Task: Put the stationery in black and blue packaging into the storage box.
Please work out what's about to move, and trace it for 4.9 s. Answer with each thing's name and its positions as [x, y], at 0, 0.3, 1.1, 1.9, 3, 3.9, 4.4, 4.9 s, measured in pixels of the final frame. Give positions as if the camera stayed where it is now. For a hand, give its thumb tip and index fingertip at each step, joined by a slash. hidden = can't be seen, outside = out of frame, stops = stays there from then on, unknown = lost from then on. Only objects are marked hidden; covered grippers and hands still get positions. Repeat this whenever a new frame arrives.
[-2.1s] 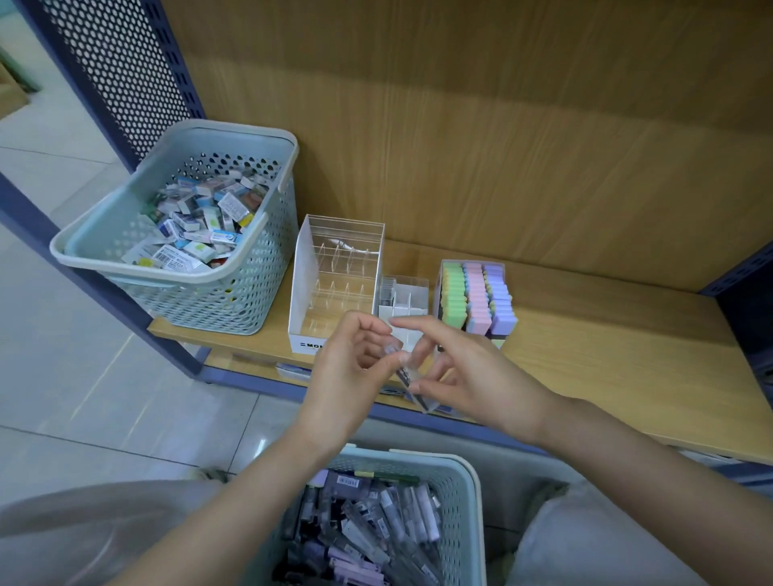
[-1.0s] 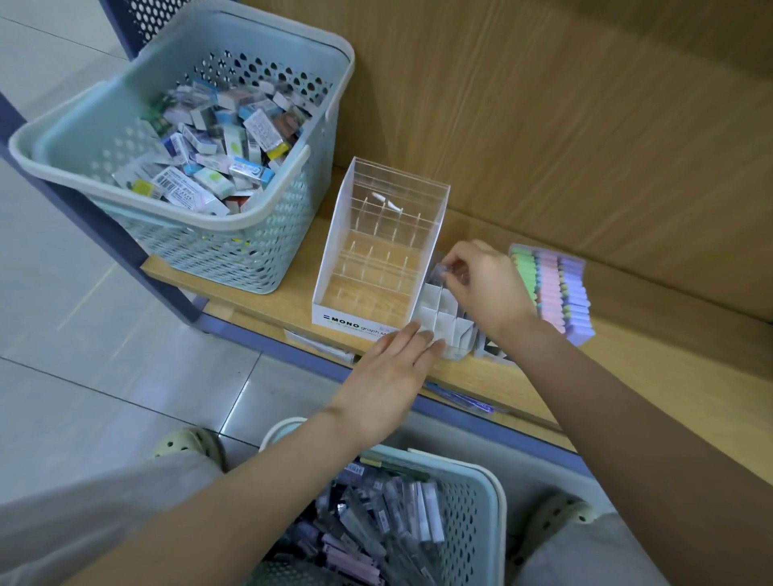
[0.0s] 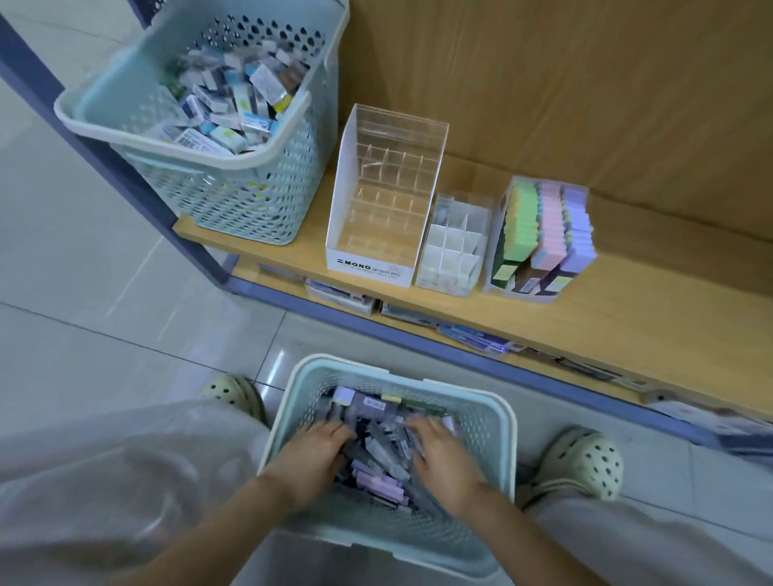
purple pencil lead case: hidden hidden hidden hidden [374, 480] [406, 390] [459, 372] [588, 266]
bunch of clear lead cases: hidden hidden [360, 425] [344, 412] [332, 413] [360, 421] [363, 333] [456, 197]
left hand: [347, 450]/[361, 426] [360, 465]/[372, 440] [350, 438]/[352, 433] [351, 420]/[348, 434] [334, 415]/[333, 429] [382, 420]/[387, 431] [380, 334]/[381, 321] [471, 209]/[461, 203]
right hand: [411, 442]/[400, 417] [381, 462]/[382, 434] [404, 428]/[406, 426] [411, 465]/[412, 435] [378, 490]/[383, 493] [408, 391]/[391, 385] [460, 371]/[449, 353] [609, 264]/[612, 253]

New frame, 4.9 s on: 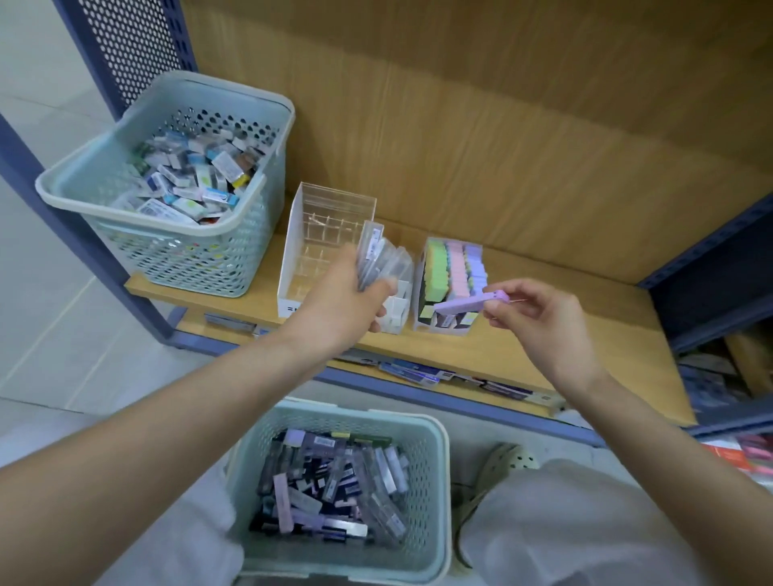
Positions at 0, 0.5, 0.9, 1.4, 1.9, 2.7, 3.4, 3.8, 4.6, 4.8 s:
purple pencil lead case: [471, 302] [387, 227] [330, 186] [306, 200] stops
bunch of clear lead cases: [379, 259] [324, 187] [258, 149] [225, 142] [219, 150] [312, 196] [338, 216] [335, 220] hidden hidden
clear pencil lead case: hidden hidden hidden hidden hidden [397, 229] [383, 260] [375, 268] hidden hidden
clear pencil lead case: hidden hidden hidden hidden hidden hidden hidden hidden [379, 233] [394, 239]
left hand: [390, 267]/[383, 263] [330, 188]/[329, 180] [263, 150]/[258, 141] [230, 143]/[221, 135] [228, 153]/[218, 142] [318, 211]/[319, 219] [345, 222]/[348, 218] [344, 223]/[346, 222] [355, 222]/[362, 233] [338, 226]/[352, 232]
right hand: [485, 300]/[484, 293] [405, 214]/[397, 209] [346, 171]/[340, 169] [311, 179]/[303, 180] [286, 141]/[283, 136] [413, 215]/[409, 205] [390, 252]/[384, 246] [377, 264]/[374, 256] [391, 228]/[390, 208] [409, 229]/[405, 213]

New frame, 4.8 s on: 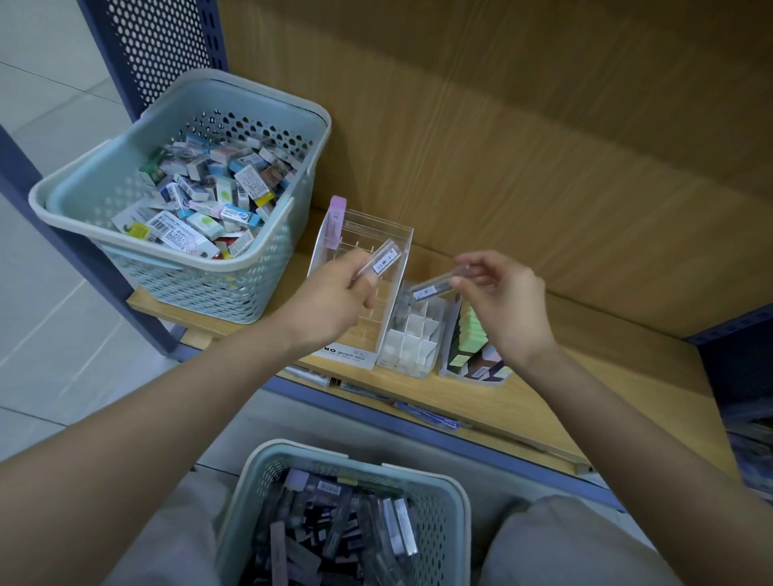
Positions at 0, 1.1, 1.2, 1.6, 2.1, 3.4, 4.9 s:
clear pencil lead case: [437, 285] [405, 308] hidden hidden hidden hidden hidden
clear pencil lead case: [378, 262] [361, 326] [384, 338] [461, 332] [428, 303] hidden hidden
left hand: [376, 268]/[390, 276] [345, 330]/[367, 321] [370, 338]/[375, 333] [412, 342]/[422, 327] [361, 396]/[397, 357] [298, 511]/[332, 471] [304, 536]/[301, 525]
right hand: [456, 275]/[453, 257] [422, 301]/[406, 277] [411, 315]/[396, 289] [457, 335]/[458, 324] [429, 298]/[425, 292] [408, 434]/[401, 419] [369, 513]/[374, 513]

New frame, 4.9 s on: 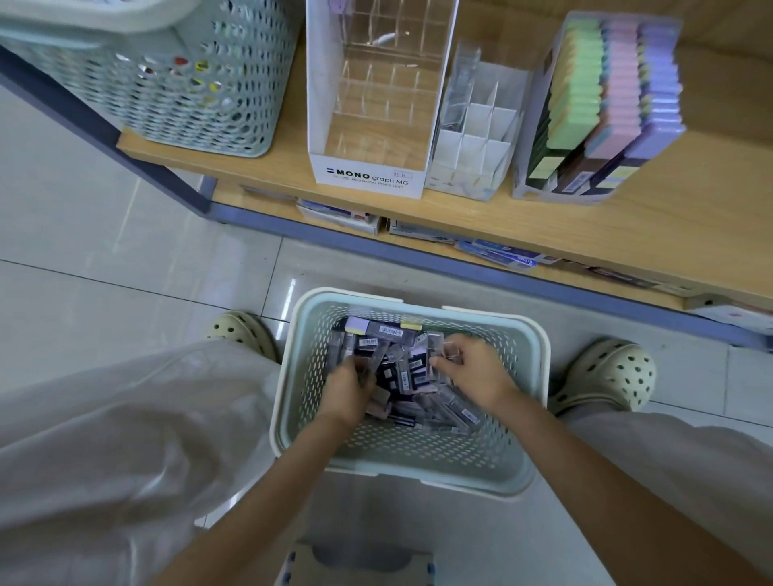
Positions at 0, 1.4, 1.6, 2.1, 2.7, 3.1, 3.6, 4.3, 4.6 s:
bunch of clear lead cases: [372, 360] [379, 384] [377, 373] [372, 364] [360, 366] [355, 353] [352, 237] [344, 211] [352, 216]
clear pencil lead case: hidden hidden hidden hidden [416, 360] [446, 357] [506, 123] [461, 95] [460, 95]
left hand: [369, 374]/[366, 365] [399, 377]/[409, 349] [392, 371]/[388, 343] [388, 357]/[390, 347] [386, 359]/[388, 370] [385, 341]/[382, 371] [375, 226]/[374, 251] [366, 200]/[366, 218] [369, 203]/[371, 217]
right hand: [431, 354]/[436, 354] [379, 363]/[379, 355] [423, 355]/[416, 347] [444, 416]/[448, 400] [399, 371]/[391, 353] [426, 347]/[419, 335] [518, 111]/[510, 104] [469, 97]/[463, 80] [467, 84]/[458, 75]

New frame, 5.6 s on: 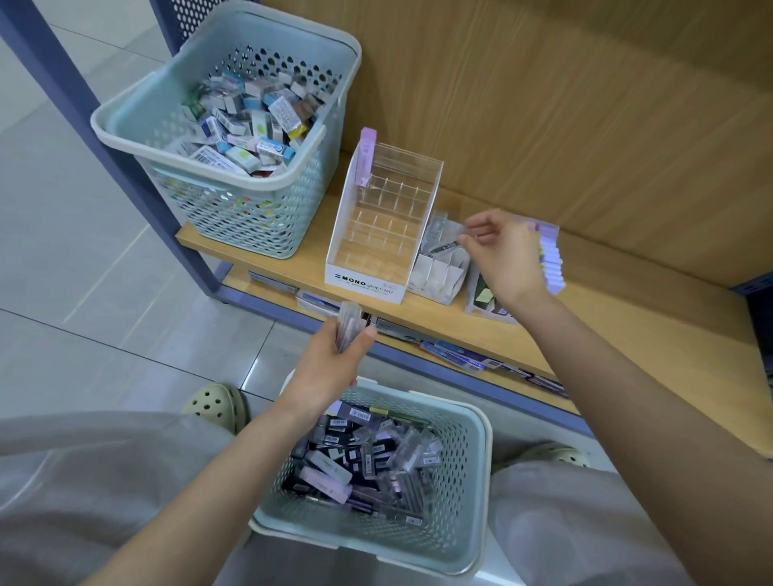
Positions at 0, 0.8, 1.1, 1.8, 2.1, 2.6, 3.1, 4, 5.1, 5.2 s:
bunch of clear lead cases: [351, 326] [360, 326] [363, 323] [395, 310] [374, 289] [366, 284] [378, 288] [385, 303] hidden hidden
clear pencil lead case: [448, 246] [429, 243] hidden hidden hidden hidden hidden hidden hidden hidden
clear pencil lead case: hidden hidden hidden hidden [442, 278] [435, 237] [429, 249] hidden hidden hidden
clear pencil lead case: hidden hidden hidden hidden hidden hidden hidden [413, 303] [425, 258] [425, 257]
left hand: [371, 322]/[361, 342] [370, 315]/[377, 318] [378, 316]/[377, 325] [403, 309]/[417, 303] [378, 296]/[394, 295] [371, 289]/[385, 285] [382, 288]/[395, 293] [394, 304]/[402, 314] [368, 294]/[373, 298] [370, 293]/[377, 297]
right hand: [461, 234]/[463, 224] [426, 254]/[427, 234] [449, 312]/[450, 298] [402, 312]/[406, 287] [451, 261]/[459, 253] [446, 229]/[441, 215] [435, 229]/[436, 218] [402, 292]/[402, 269] [430, 251]/[429, 245] [432, 251]/[428, 244]

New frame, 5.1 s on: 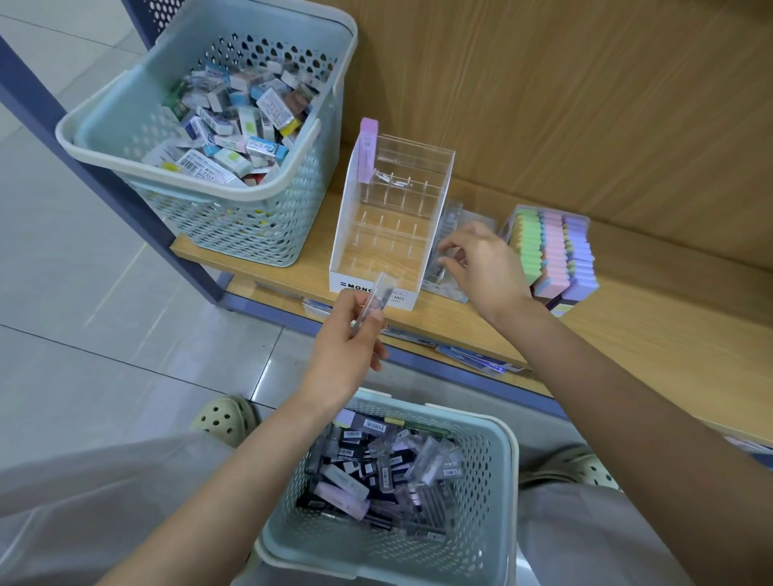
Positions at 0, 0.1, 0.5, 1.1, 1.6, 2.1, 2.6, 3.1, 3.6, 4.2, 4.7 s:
clear pencil lead case: [374, 303] [376, 304] [417, 297] [462, 261] [440, 278] [434, 289] stops
bunch of clear lead cases: hidden hidden hidden hidden hidden hidden hidden hidden [407, 452] [394, 445] [342, 442]
left hand: [375, 308]/[381, 313] [377, 307]/[385, 311] [423, 304]/[425, 302] [413, 336]/[442, 293] [397, 341]/[426, 296] [358, 336]/[380, 298] [346, 376]/[374, 342] [347, 472]/[363, 432] [389, 450]/[381, 444] [389, 464]/[384, 460] [350, 437]/[352, 447]
right hand: [442, 253]/[441, 246] [444, 252]/[440, 244] [436, 287]/[430, 272] [480, 240]/[474, 230] [452, 262]/[447, 249] [442, 280]/[438, 272] [449, 369]/[436, 342] [431, 467]/[448, 429] [408, 467]/[423, 448] [399, 456]/[397, 466] [375, 436]/[365, 413]

